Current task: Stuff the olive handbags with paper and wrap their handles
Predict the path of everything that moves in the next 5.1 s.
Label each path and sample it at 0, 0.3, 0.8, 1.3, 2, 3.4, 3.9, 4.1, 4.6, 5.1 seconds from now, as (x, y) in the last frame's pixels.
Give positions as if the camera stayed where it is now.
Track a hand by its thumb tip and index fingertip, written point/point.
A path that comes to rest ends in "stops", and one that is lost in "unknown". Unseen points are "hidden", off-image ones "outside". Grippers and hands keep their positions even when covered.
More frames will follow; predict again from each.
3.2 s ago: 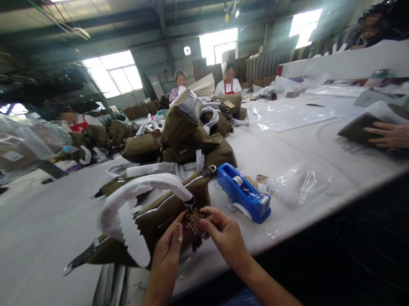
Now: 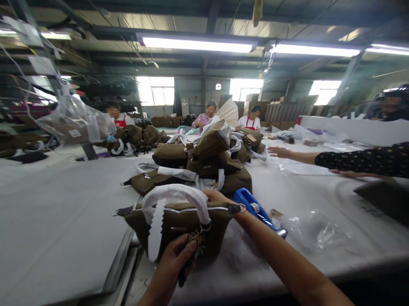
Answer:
white wrapping paper sheet: hidden hidden (229, 181) outside (239, 300) (215, 275) (208, 273) (211, 284) (211, 275) (205, 265)
left hand: (198, 241)/(201, 243) (195, 242)/(198, 242) (195, 241)/(196, 242) (203, 239)/(203, 235) (199, 239)/(199, 235) (204, 248)/(209, 267) (186, 254)/(193, 248) (208, 257)/(209, 251) (206, 250)/(206, 242) (201, 253)/(196, 231)

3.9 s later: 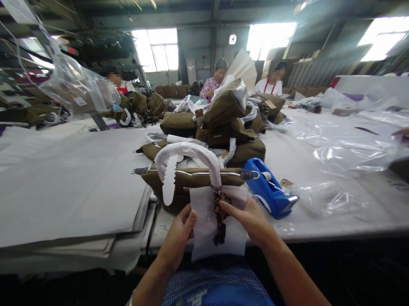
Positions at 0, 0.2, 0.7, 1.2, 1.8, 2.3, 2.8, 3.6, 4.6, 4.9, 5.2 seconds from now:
white wrapping paper sheet: (217, 224) (219, 232) (219, 226) (214, 218) (215, 199) (204, 228) (209, 217) (206, 217) (207, 221) (207, 223) (204, 223)
left hand: (196, 208)/(203, 205) (217, 212)/(217, 207) (215, 206)/(215, 201) (211, 208)/(205, 191) (210, 211)/(206, 190) (205, 208)/(204, 194) (215, 207)/(212, 200) stops
right hand: (221, 202)/(216, 193) (218, 203)/(215, 194) (237, 203)/(226, 202) (216, 206)/(218, 205) (215, 200)/(219, 214) (217, 198)/(215, 207) (261, 187)/(256, 188) (304, 185)/(297, 189) (267, 229)/(258, 227) (221, 214)/(224, 221) (213, 199)/(220, 208)

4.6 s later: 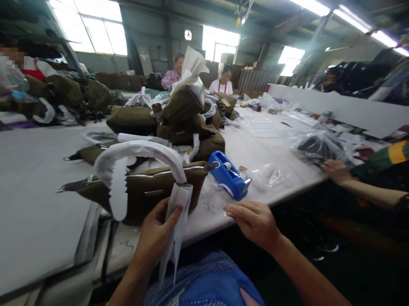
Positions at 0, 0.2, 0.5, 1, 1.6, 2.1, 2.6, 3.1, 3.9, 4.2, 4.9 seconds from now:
white wrapping paper sheet: (176, 223) (176, 226) (173, 226) (176, 229) (181, 227) (182, 212) (176, 228) (174, 229) (175, 222) (177, 223) (173, 230)
left hand: (181, 206)/(180, 199) (182, 208)/(181, 199) (181, 208)/(180, 199) (182, 211)/(182, 205) (186, 207)/(183, 203) (188, 203)/(181, 199) (179, 240)/(177, 230) (176, 238)/(172, 229) (176, 231)/(171, 225) (176, 236)/(172, 227) (174, 245)/(173, 232)
right hand: (231, 214)/(223, 214) (189, 212)/(193, 218) (181, 198)/(189, 205) (196, 198)/(199, 211) (188, 233)/(186, 220) (180, 245)/(180, 239) (180, 234)/(180, 236) (236, 172)/(237, 179) (247, 187)/(249, 193) (215, 223)/(217, 229) (173, 231)/(189, 239)

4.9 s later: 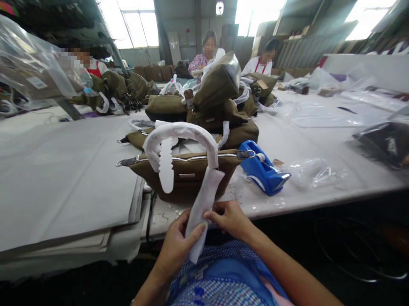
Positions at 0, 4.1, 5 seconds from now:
olive handbag with white-wrapped handles and charm: (185, 173) (191, 172) (183, 184)
white wrapping paper sheet: (203, 211) (223, 209) (223, 209)
brown hang tag with barcode label: (278, 163) (305, 178) (207, 186)
left hand: (204, 224)/(202, 212) (157, 187)/(151, 176) unknown
right hand: (202, 212)/(216, 221) (305, 143)/(299, 151) (175, 165)/(182, 167)

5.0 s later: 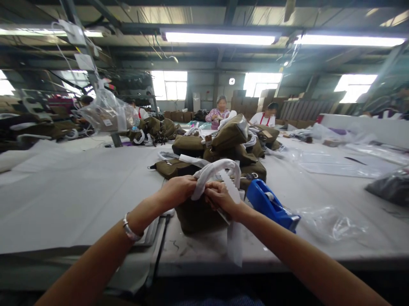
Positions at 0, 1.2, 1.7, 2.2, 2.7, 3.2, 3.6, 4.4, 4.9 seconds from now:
brown hang tag with barcode label: (222, 214) (208, 204) (207, 208) (207, 211) (206, 215) (205, 207) stops
right hand: (202, 190)/(205, 193) (210, 191)/(211, 191) (210, 190)/(210, 190) (211, 188)/(211, 190) (211, 189)/(211, 188) (211, 192)/(212, 193) (211, 190)/(209, 190) (207, 196)/(207, 195) (208, 195)/(208, 194)

